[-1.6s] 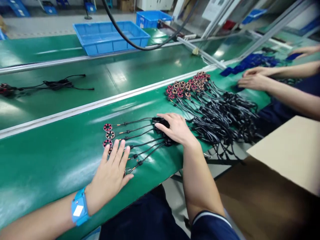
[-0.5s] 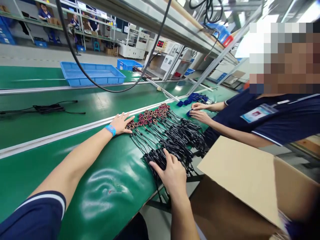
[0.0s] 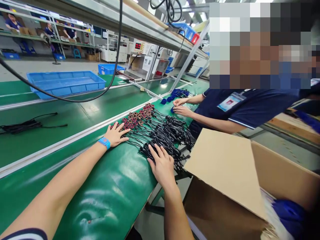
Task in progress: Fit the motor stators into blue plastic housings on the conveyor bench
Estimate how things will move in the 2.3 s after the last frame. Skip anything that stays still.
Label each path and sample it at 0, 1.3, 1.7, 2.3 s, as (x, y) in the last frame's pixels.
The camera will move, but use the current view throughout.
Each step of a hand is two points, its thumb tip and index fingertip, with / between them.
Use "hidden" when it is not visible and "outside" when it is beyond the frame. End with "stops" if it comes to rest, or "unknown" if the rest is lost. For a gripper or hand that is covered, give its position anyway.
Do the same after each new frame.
pair of stators with black cables: (22, 126) (37, 122) (31, 123) outside
left hand: (129, 139)/(130, 130) outside outside outside

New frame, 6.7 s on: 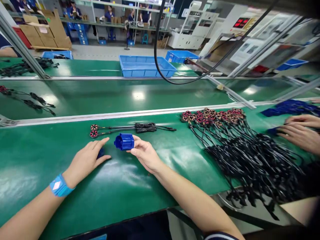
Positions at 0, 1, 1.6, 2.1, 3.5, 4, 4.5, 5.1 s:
blue plastic housing: (125, 142) (126, 155) (131, 167) (131, 168) (132, 169) (132, 168) (129, 164) (127, 161)
blue plastic housing: (101, 153) (94, 149) stops
red-wound stator with cable: hidden hidden hidden hidden (203, 121) (220, 119) (130, 150) (128, 159)
left hand: (110, 155)/(109, 139) (128, 168)/(122, 145) (131, 174)/(130, 159) (132, 177)/(130, 160) (133, 177)/(130, 161) (133, 179)/(131, 161) (132, 173)/(129, 157) (131, 168)/(128, 154)
right hand: (130, 152)/(132, 150) (128, 165)/(130, 148) (201, 122)/(202, 120) (176, 123)/(178, 121) (198, 120)/(202, 121) (220, 112)/(221, 120) (139, 157)/(131, 153) (135, 161)/(130, 161)

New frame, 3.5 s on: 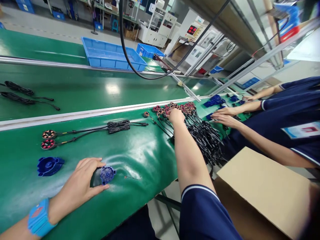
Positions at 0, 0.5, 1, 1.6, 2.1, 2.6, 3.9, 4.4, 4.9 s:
blue plastic housing: (106, 175) (107, 174) (104, 171) (102, 168) (102, 168) (98, 171) (92, 166) (92, 167) (91, 164)
red-wound stator with cable: (169, 113) (182, 112) (99, 160) (100, 167) (99, 167) (96, 170) (89, 166) (89, 167) hidden
left hand: (108, 184)/(104, 167) (108, 186)/(105, 166) (106, 181)/(101, 163) (105, 176)/(100, 159) (104, 178)/(99, 168) (104, 178)/(102, 164) (96, 175)/(87, 160) (95, 172)/(88, 162) (90, 173)/(97, 159)
right hand: (166, 113)/(168, 113) (183, 107)/(183, 113) (111, 166)/(101, 164) (108, 168)/(102, 169) (116, 164)/(112, 159) (110, 158)/(107, 154) (94, 169)/(100, 165) (97, 171)/(92, 165) (96, 170)/(91, 162)

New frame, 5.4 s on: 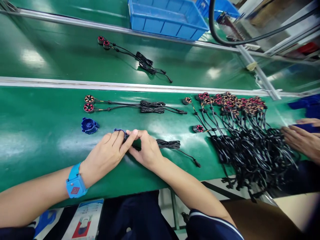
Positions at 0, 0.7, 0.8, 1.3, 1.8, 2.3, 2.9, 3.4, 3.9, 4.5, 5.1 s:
blue plastic housing: (90, 125) (90, 125) (90, 125) (90, 125) (92, 126) (90, 139) (90, 139) (90, 139) (89, 140) (112, 146) (110, 149)
pair of stators with black cables: (134, 57) (134, 57) (134, 57) (146, 56) (127, 48) (145, 59) (110, 79) (119, 84) (122, 92) stops
red-wound stator with cable: (198, 129) (198, 129) (198, 129) (198, 129) (198, 129) (198, 129) (198, 129) (198, 129) (198, 129) (198, 129) (309, 130)
left hand: (120, 145)/(132, 133) (77, 105)/(75, 100) (76, 103)/(78, 101) (83, 107)/(82, 105) (94, 123)/(94, 118) (87, 116)/(89, 113) (97, 107)/(95, 95) (95, 105)/(88, 97) (91, 151)/(97, 129) (117, 153)/(122, 136) (111, 155)/(120, 139)
right hand: (128, 143)/(130, 136) (144, 88)/(145, 88) (137, 77)/(137, 76) (123, 55)/(124, 46) (126, 44)/(132, 48) (122, 63)/(122, 61) (113, 77)/(103, 75) (148, 82)/(143, 79) (142, 140)/(145, 130) (164, 133)/(169, 121) (296, 130)/(303, 117)

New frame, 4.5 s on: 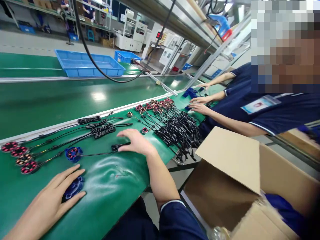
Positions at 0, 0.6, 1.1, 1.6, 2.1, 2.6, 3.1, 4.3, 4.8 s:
blue plastic housing: (74, 188) (71, 194) (74, 193) (71, 192) (68, 192) (69, 194) (75, 193) stops
red-wound stator with cable: (144, 131) (175, 113) (182, 107) (74, 176) (75, 186) (79, 187) (77, 176) (67, 180) (64, 174)
left hand: (81, 193)/(83, 171) (75, 200)/(81, 175) (77, 203)/(80, 175) (78, 201)/(74, 179) (77, 190)/(77, 172) (77, 195)/(77, 183) (76, 181)/(75, 168) (62, 185)/(66, 181) (61, 175)/(68, 165)
right hand: (120, 148)/(120, 137) (170, 115)/(171, 108) (179, 116)/(178, 108) (73, 189)/(74, 181) (79, 191)/(75, 178) (137, 148)/(147, 146) (187, 133)/(192, 129) (115, 150)/(113, 150) (124, 153)/(124, 145)

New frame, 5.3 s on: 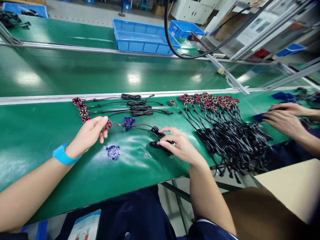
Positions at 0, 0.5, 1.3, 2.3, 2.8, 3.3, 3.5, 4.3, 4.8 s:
blue plastic housing: (114, 152) (114, 152) (114, 152) (114, 152) (110, 149) (108, 150) (109, 149) stops
red-wound stator with cable: (107, 125) (109, 121) (110, 143) (113, 151) (110, 148) (109, 149) stops
left hand: (108, 117)/(106, 131) (113, 112)/(103, 127) (111, 134)/(102, 149) (116, 159)/(114, 148) (112, 156)/(110, 148) (113, 156)/(113, 147) (114, 156)/(109, 147) (111, 152)/(106, 148) (111, 153)/(105, 148)
right hand: (160, 141)/(160, 144) (189, 134)/(188, 123) (112, 150)/(110, 137) (126, 151)/(123, 144) (125, 150)/(126, 144) (123, 145)/(121, 142) (117, 148)/(118, 149) (106, 152)/(115, 153) (113, 153)/(110, 147)

